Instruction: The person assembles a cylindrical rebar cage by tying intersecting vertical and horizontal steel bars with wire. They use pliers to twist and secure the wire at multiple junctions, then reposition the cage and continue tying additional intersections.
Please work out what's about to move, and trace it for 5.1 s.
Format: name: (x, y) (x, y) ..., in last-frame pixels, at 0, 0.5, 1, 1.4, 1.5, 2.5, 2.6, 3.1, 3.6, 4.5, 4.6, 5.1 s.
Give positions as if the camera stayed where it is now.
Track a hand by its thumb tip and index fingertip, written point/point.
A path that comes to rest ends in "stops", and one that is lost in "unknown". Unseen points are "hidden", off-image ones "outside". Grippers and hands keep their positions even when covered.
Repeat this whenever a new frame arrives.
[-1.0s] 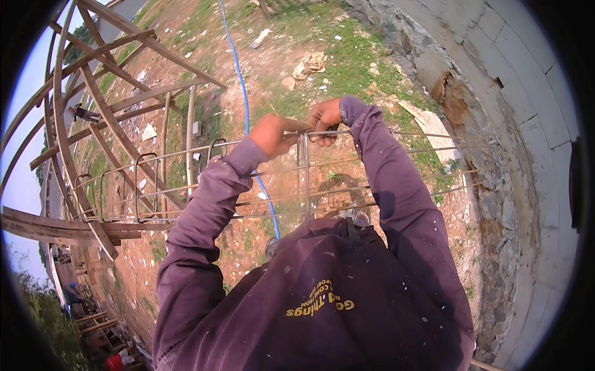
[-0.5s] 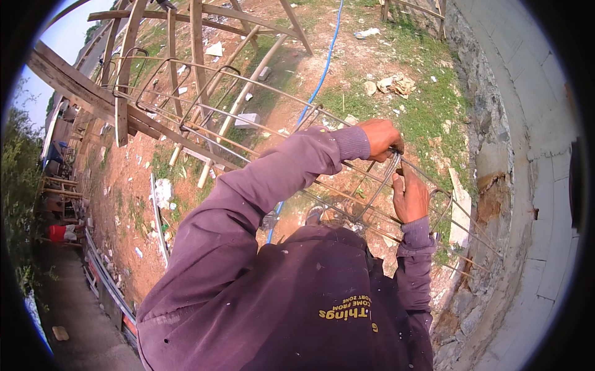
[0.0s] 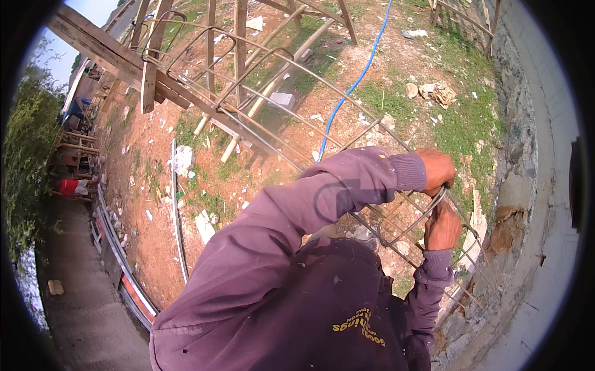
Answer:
pliers with yellow-green handles: hidden hidden hidden (443, 272) (443, 272) (443, 272) (443, 272) hidden hidden (504, 299) (494, 297) (502, 198)
thin tie wire: (443, 190) (441, 183) (443, 177) (440, 175) (439, 175) (439, 173) (442, 174) (437, 182) (444, 176) (452, 170) (452, 170) (445, 175)
left hand: (431, 187)/(438, 184) (427, 181)/(439, 179) (442, 181)/(449, 158) (442, 195)/(438, 135) (442, 195)/(437, 136) (437, 182)/(449, 155) (438, 180)/(449, 154) (437, 178)/(445, 159) (442, 184)/(446, 166) (460, 160)/(453, 158) (459, 161)/(454, 159) (453, 167)/(457, 150)
right hand: (435, 214)/(438, 199) (453, 189)/(456, 187) (445, 192)/(451, 187) (439, 173)/(447, 170) (439, 172)/(446, 169) (442, 169)/(444, 169) (444, 177)/(444, 169) (439, 189)/(438, 188) (455, 168)/(445, 185) (494, 334)/(500, 310) (471, 329)/(480, 300) (507, 188)/(519, 177)

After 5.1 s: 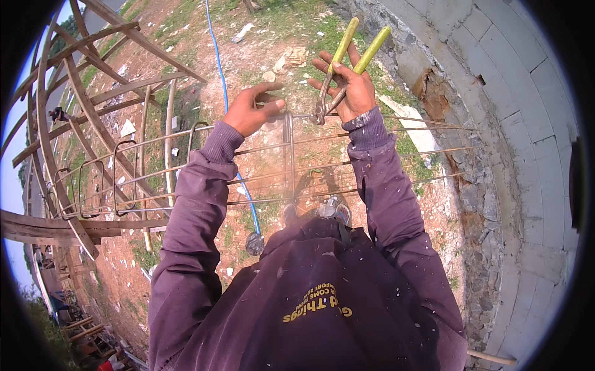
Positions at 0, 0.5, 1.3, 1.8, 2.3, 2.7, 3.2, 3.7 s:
pliers with yellow-green handles: (342, 75) (307, 67) (300, 56) (348, 119) (315, 77) (328, 54) (306, 93) (306, 32)
left hand: (282, 102)/(281, 88) (287, 104)/(282, 88) (354, 22)/(343, 19) (351, 107)/(355, 97) (351, 65)/(327, 53) (362, 63)/(333, 58) (348, 97)/(321, 99) (356, 20)/(320, 21)
right hand: (339, 65)/(350, 46) (300, 52)/(298, 43) (277, 75)/(275, 71) (280, 97)/(287, 96) (270, 98)/(282, 85) (272, 73)/(277, 58) (270, 105)/(278, 92) (270, 68)/(289, 57)

